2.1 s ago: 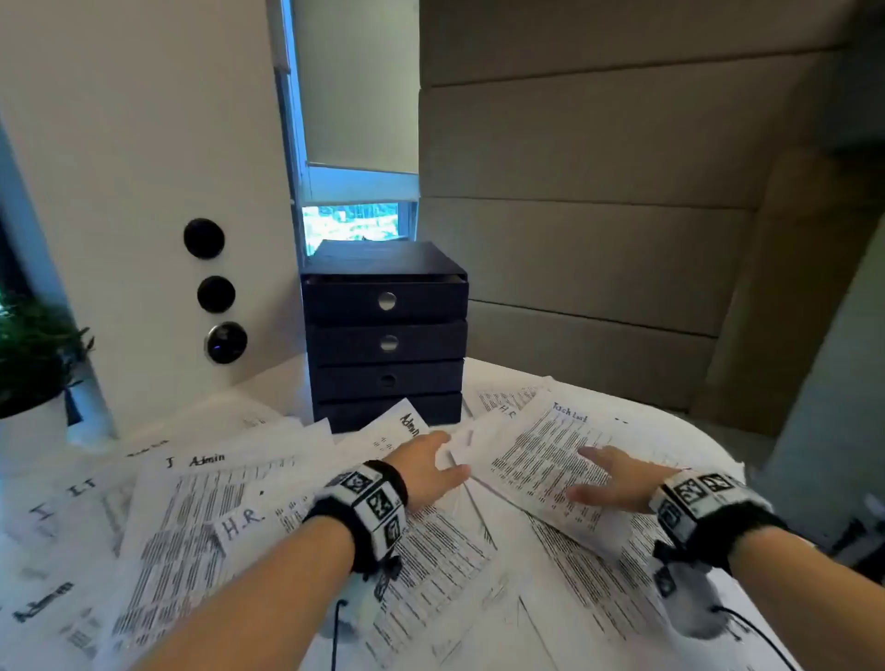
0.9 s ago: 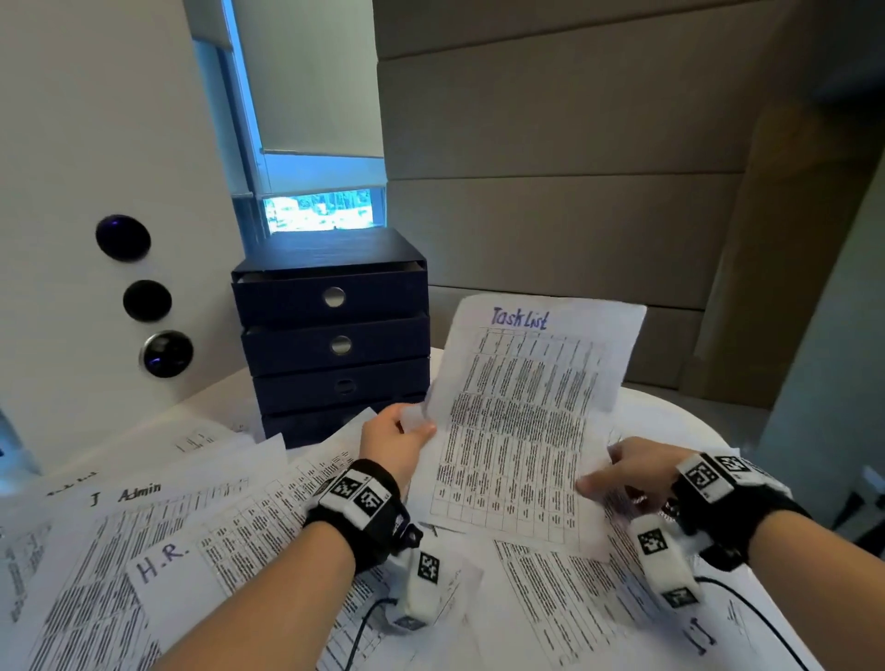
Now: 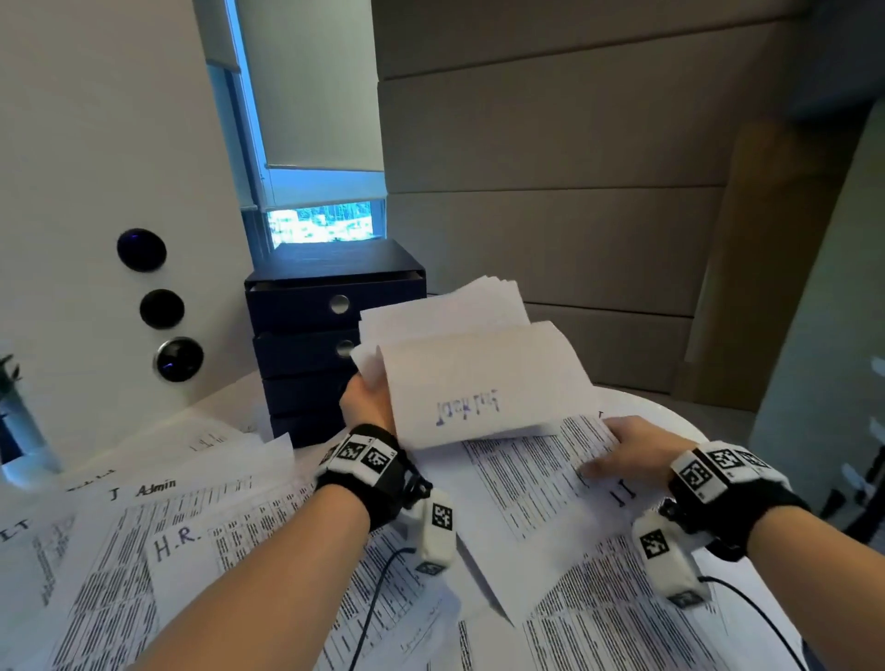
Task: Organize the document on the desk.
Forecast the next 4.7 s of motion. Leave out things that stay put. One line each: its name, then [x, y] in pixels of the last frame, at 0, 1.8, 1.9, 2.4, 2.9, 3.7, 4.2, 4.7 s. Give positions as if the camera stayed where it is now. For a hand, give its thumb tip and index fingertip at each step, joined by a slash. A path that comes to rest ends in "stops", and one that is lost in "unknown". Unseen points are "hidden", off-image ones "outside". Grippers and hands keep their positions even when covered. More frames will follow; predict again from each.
paper stack with Task List front sheet: [463, 374] [381, 408] [369, 406] [355, 421] [358, 439] hidden hidden [389, 476]
printed sheet labeled I.T: [532, 491] [496, 492] [492, 481] [484, 424] [486, 418] [485, 494] [549, 404] [482, 358]
left hand: [366, 374]/[376, 376] [346, 486]/[324, 438] [339, 481]/[312, 436] [352, 509]/[330, 440] [345, 495]/[345, 465] unknown
right hand: [578, 476]/[582, 457] [540, 459]/[530, 441] [545, 447]/[538, 436] [569, 393]/[568, 399] [571, 407]/[569, 413] [569, 472]/[566, 469] [617, 312]/[604, 316] [494, 250]/[482, 253]

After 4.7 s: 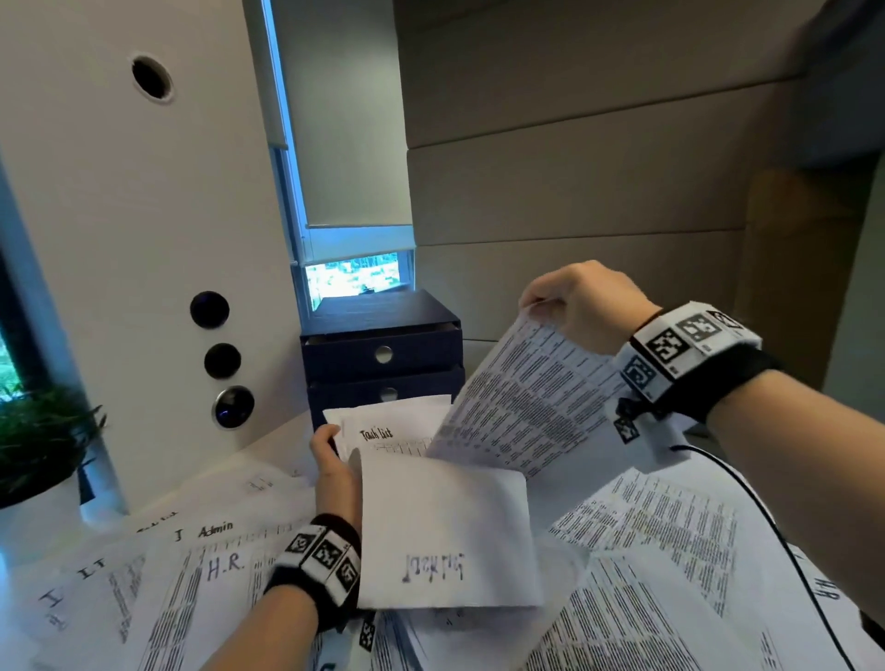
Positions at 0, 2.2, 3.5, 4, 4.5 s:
paper stack with Task List front sheet: [436, 519] [436, 486] hidden [477, 452] [477, 439]
left hand: [348, 436]/[344, 426] [401, 487]/[370, 461] unknown
right hand: [530, 308]/[519, 311] [520, 522]/[526, 509] unknown

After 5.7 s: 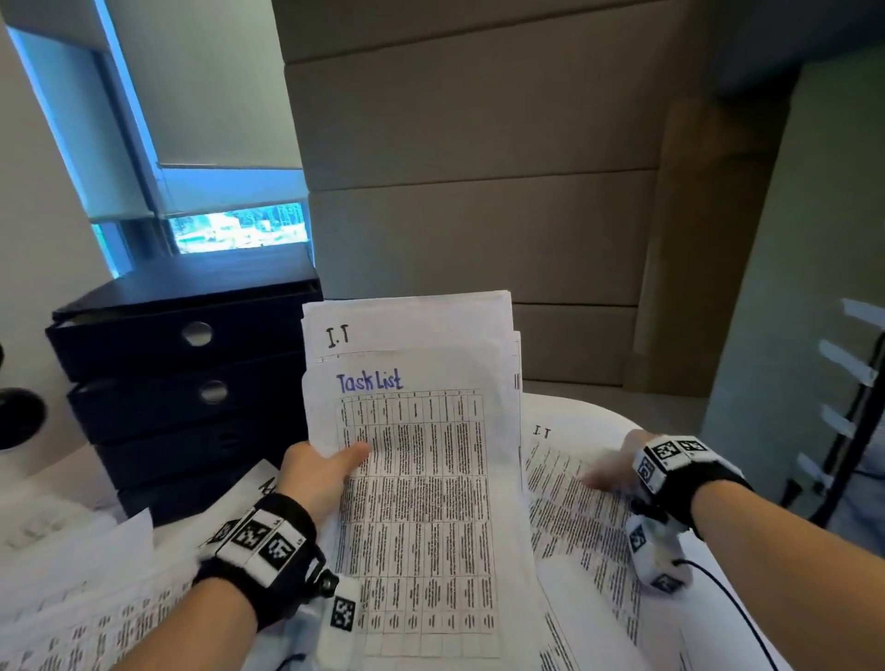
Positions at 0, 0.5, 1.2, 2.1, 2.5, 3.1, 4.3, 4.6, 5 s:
paper stack with Task List front sheet: [415, 491] [419, 482] [430, 483] [367, 423] [360, 456] [265, 461] [274, 455] [283, 461] [208, 455]
second printed sheet labeled I.T: [581, 519] [589, 521] [593, 515] [410, 209] [368, 268] [448, 457] hidden hidden hidden
left hand: [363, 443]/[361, 436] [369, 442]/[369, 429] [385, 439]/[383, 427] [266, 366]/[239, 302] [259, 382]/[277, 351] [166, 399]/[146, 387] [176, 405]/[146, 410] [206, 397]/[184, 361] [124, 419]/[100, 402]
right hand: [577, 481]/[626, 478] [593, 475]/[614, 461] [594, 455]/[600, 448] [440, 107]/[419, 109] [385, 214]/[382, 204] [415, 290]/[399, 277] [429, 217]/[421, 216] [372, 238]/[369, 229] [486, 147]/[480, 149]

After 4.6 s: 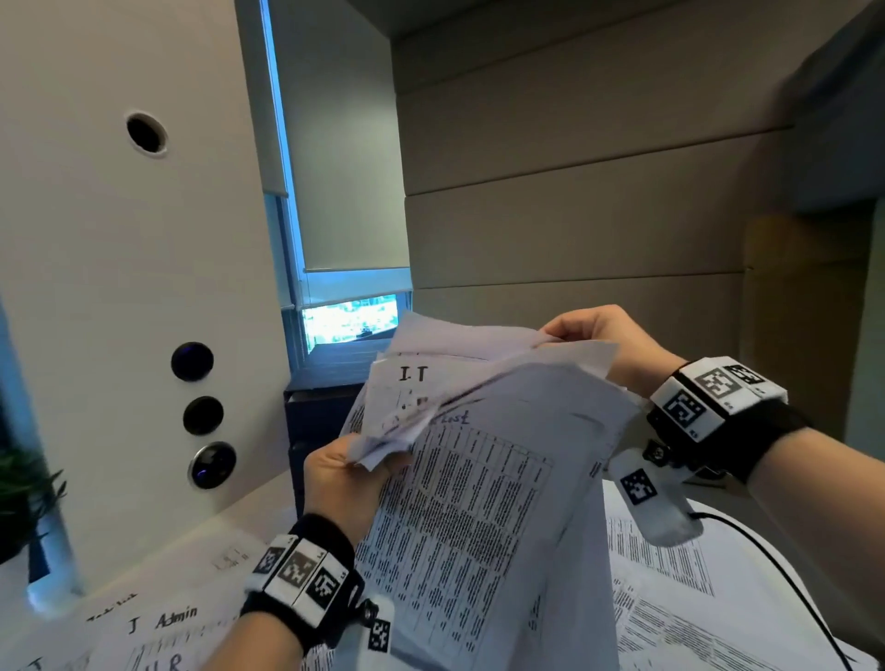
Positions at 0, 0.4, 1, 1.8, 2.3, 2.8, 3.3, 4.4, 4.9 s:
paper stack with Task List front sheet: [470, 512] [415, 503] [434, 478] [412, 445] [409, 445] [468, 512] [469, 506] [508, 479] [571, 498]
printed sheet with black H.R label: [684, 629] [684, 629] [684, 629] [684, 629] [684, 629] [684, 629] [684, 629] outside [812, 606]
left hand: [411, 460]/[407, 434] [352, 472]/[345, 458] [374, 466]/[355, 443] [340, 443]/[332, 434] [354, 428]/[331, 413] [414, 445]/[360, 431] [409, 474]/[403, 456] [454, 450]/[444, 438] [508, 446]/[514, 438]
right hand: [535, 359]/[533, 352] [609, 296]/[606, 298] [542, 411]/[525, 402] [538, 402]/[539, 405] [489, 453]/[496, 394] [521, 465]/[547, 429] [534, 509]/[526, 463] [730, 669]/[714, 615] [716, 466]/[710, 469]

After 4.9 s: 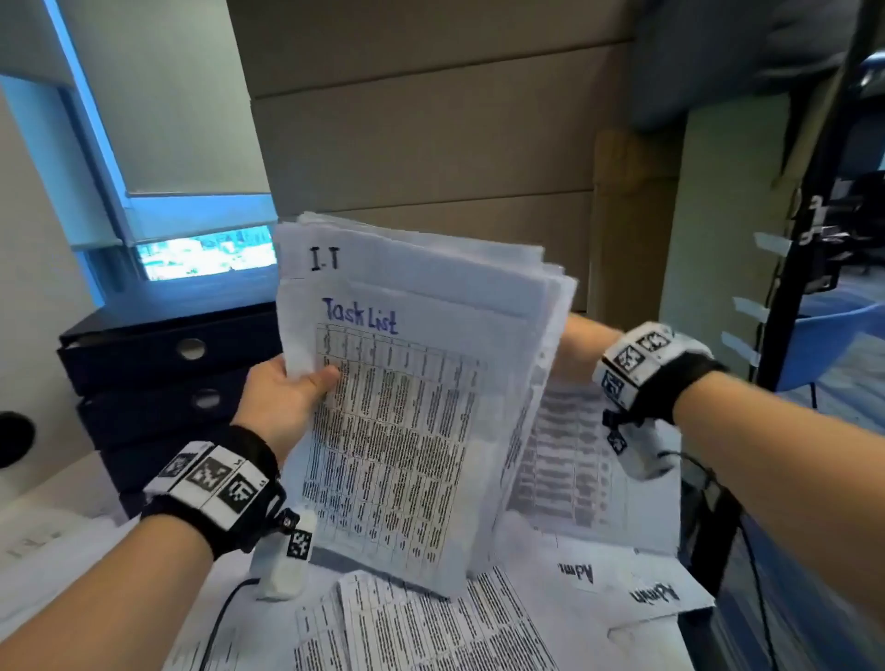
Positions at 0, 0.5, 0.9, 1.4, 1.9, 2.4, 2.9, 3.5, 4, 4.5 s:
paper stack with Task List front sheet: [401, 408] [392, 419] [294, 397] [247, 403] [261, 386] [201, 392] [172, 383] outside outside outside
printed sheet with black H.R label: [588, 463] [501, 310] [365, 262] [306, 250] hidden hidden hidden hidden hidden hidden
bunch of sheets with blue H.R label: hidden hidden hidden [426, 490] [459, 476] [455, 471] [440, 409] [368, 367] [317, 466] [317, 647]
left hand: [334, 366]/[339, 356] [316, 338]/[328, 323] [210, 342]/[208, 339] [167, 378]/[157, 376] [188, 362]/[174, 352] [133, 367]/[114, 357] [83, 364]/[62, 355] outside outside outside
right hand: [536, 360]/[533, 364] [340, 269]/[321, 280] [395, 239]/[386, 240] [431, 478]/[437, 453] [496, 445]/[502, 427] [481, 432]/[490, 419] [463, 337]/[453, 332] [394, 207]/[373, 191] [322, 352]/[352, 340] [321, 569]/[312, 492]

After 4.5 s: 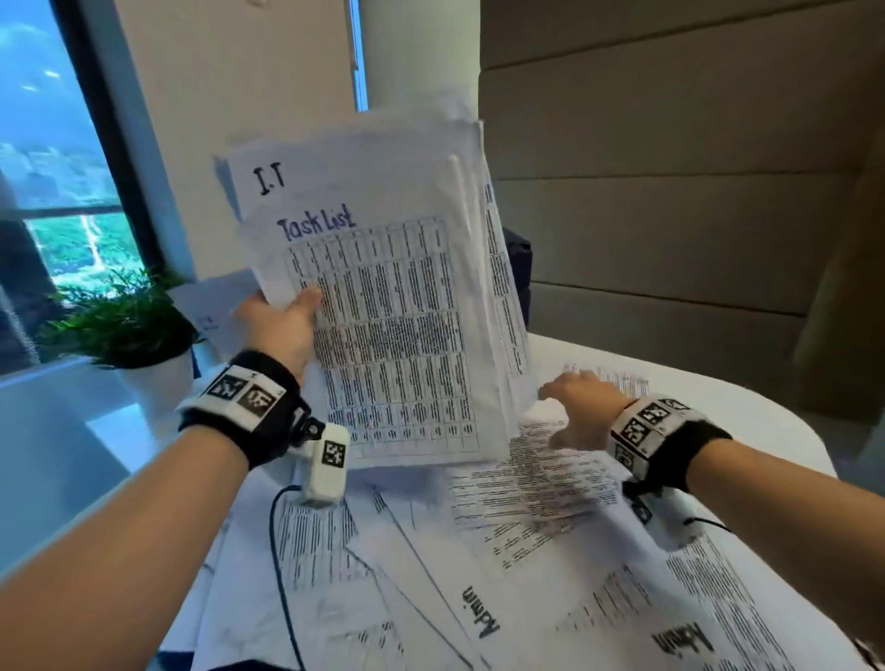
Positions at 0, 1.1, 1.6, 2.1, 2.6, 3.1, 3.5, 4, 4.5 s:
paper stack with Task List front sheet: [380, 304] [424, 346] [433, 368] [422, 398] [439, 453] [414, 393] [444, 367] [481, 386] [521, 392]
bunch of sheets with blue H.R label: [532, 498] [572, 533] [580, 519] [624, 432] [635, 344] [654, 348] [683, 293] [557, 299] [567, 303]
left hand: [316, 281]/[307, 276] [344, 312]/[328, 293] [353, 319]/[341, 300] [346, 335]/[334, 302] [378, 361]/[406, 354] [378, 330]/[406, 341] [385, 320]/[401, 314] [429, 311]/[433, 305] [466, 325]/[484, 301]
right hand: [545, 446]/[538, 393] [598, 600]/[646, 577] [642, 563]/[661, 554] [656, 317]/[642, 319] [646, 228]/[628, 247] [685, 232]/[673, 243] [696, 213]/[695, 192] [519, 205]/[503, 219] [525, 209]/[522, 210]

